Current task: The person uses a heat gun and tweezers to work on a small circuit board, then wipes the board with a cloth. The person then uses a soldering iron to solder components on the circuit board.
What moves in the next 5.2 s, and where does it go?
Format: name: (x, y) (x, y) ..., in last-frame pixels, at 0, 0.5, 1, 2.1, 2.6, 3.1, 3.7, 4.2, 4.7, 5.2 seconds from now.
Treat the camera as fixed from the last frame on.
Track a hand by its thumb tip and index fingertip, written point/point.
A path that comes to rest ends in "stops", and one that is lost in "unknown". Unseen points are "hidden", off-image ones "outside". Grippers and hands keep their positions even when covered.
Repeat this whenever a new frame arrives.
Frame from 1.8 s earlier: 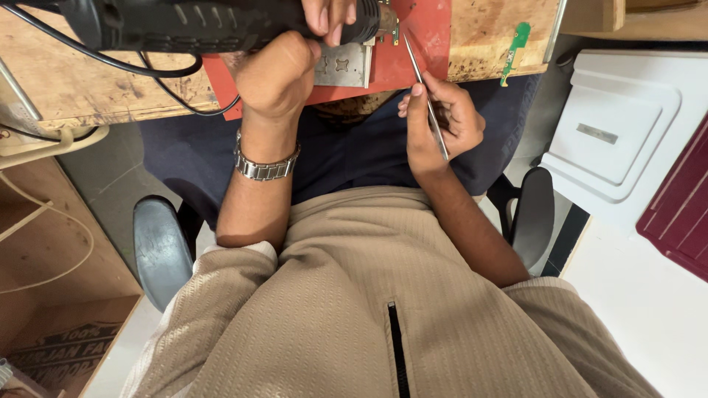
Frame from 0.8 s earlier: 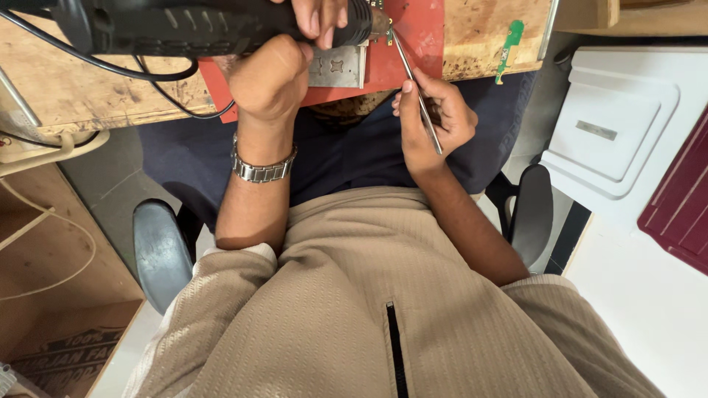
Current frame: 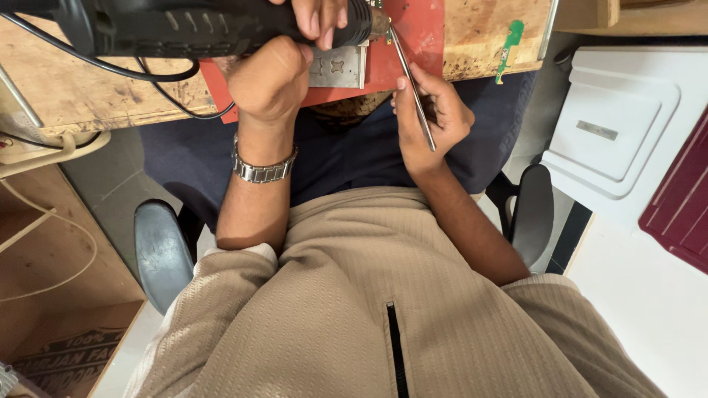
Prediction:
left hand: (311, 53)/outside (311, 52)/(308, 23) (315, 55)/(308, 16) (319, 51)/(298, 6) (319, 52)/(313, 18) (319, 50)/(310, 16) (315, 54)/(303, 17) (318, 51)/(308, 18) (314, 55)/(310, 29) (318, 55)/(319, 29)

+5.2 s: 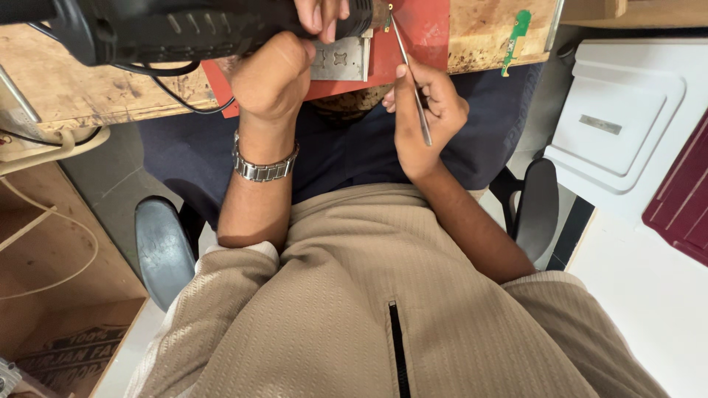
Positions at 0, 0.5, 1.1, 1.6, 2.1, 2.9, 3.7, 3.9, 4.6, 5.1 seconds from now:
black heat gun: (221, 27) (215, 25) (210, 27) (209, 26) (208, 25) (203, 24) (208, 23) stops
metal tweezers: (412, 80) (408, 80) (438, 73) (462, 27) (458, 25) (458, 26) (462, 28) (472, 42) (492, 33) (483, 45)
left hand: (314, 51)/(315, 24) (309, 45)/(304, 15) (300, 54)/(291, 13) (298, 43)/(286, 11) (302, 40)/(284, 8) (299, 35)/(298, 30) (306, 40)/(291, 18) (304, 42)/(294, 39) (304, 41)/(296, 11) (304, 39)/(289, 10)
right hand: (402, 69)/(402, 60) (397, 70)/(404, 56) (419, 67)/(432, 49) (445, 22)/(446, 14) (441, 23)/(443, 18) (441, 26)/(446, 14) (444, 21)/(448, 16) (448, 31)/(459, 32) (451, 37)/(449, 35) (445, 39)/(442, 34)

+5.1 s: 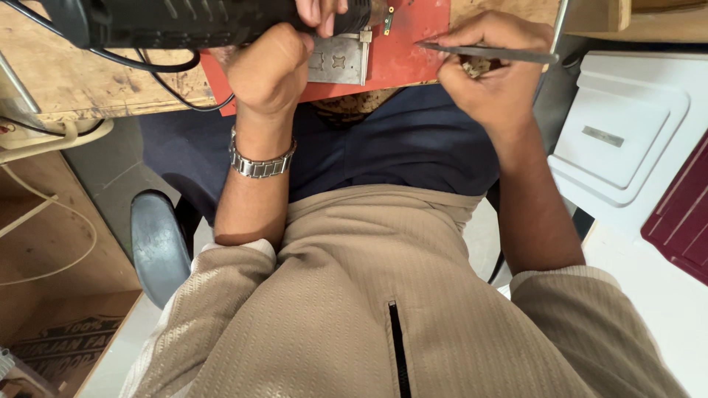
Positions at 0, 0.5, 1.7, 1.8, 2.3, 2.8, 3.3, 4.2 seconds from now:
metal tweezers: (489, 52) (455, 93) (404, 86) (403, 85) (403, 83) (404, 82) (415, 80) (450, 64)
right hand: (451, 45)/(448, 40) (446, 74)/(440, 72) (398, 68)/(403, 51) (397, 67)/(400, 51) (396, 65)/(401, 58) (397, 63)/(398, 60) (407, 59)/(406, 53) (438, 49)/(430, 41)

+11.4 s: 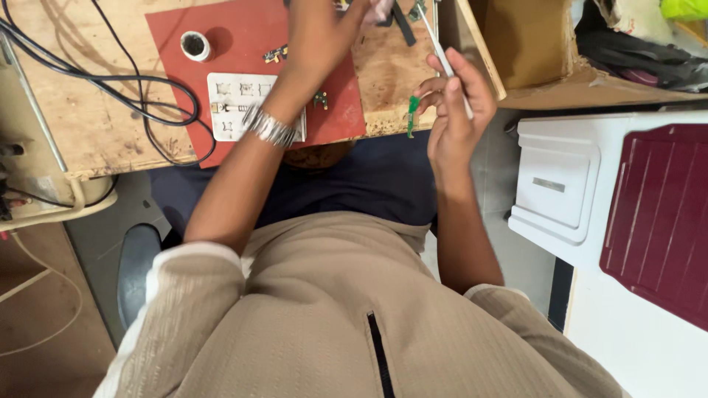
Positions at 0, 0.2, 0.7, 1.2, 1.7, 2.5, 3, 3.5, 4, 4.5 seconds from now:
metal tweezers: (446, 63) (436, 75) (451, 109) (433, 89) (423, 107) (408, 109) (393, 121) (443, 51) (441, 47) (438, 43)
small pink cloth: hidden (404, 36) (436, 72) (362, 26) (410, 81) (394, 81) (370, 97) (299, 53) (371, 67) (411, 72)
right hand: (454, 83)/(452, 53) (455, 106)/(447, 66) (445, 109)/(455, 99) (434, 114)/(437, 98) (425, 112)/(433, 101) (409, 120)/(415, 108) (396, 127)/(401, 119) (451, 71)/(458, 67) (405, 80)/(428, 39) (410, 73)/(414, 47)

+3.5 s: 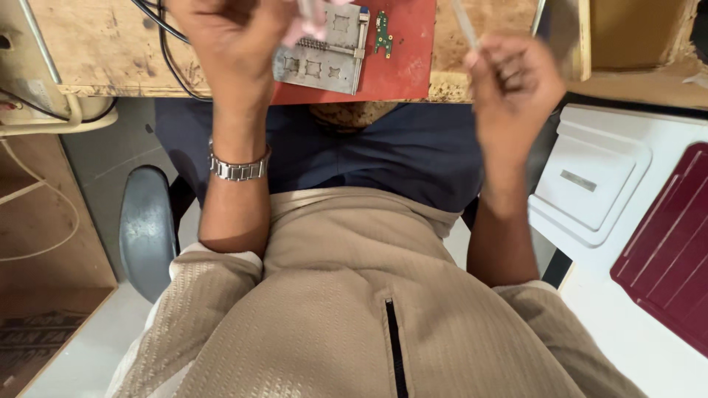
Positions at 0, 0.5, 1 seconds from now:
small pink cloth: (308, 19) (387, 41) (430, 50)
left hand: outside/(288, 7) (391, 36)/(380, 31) (361, 58)/(353, 15)
right hand: (473, 51)/(481, 47) (422, 58)/(453, 12) (428, 51)/(437, 21)

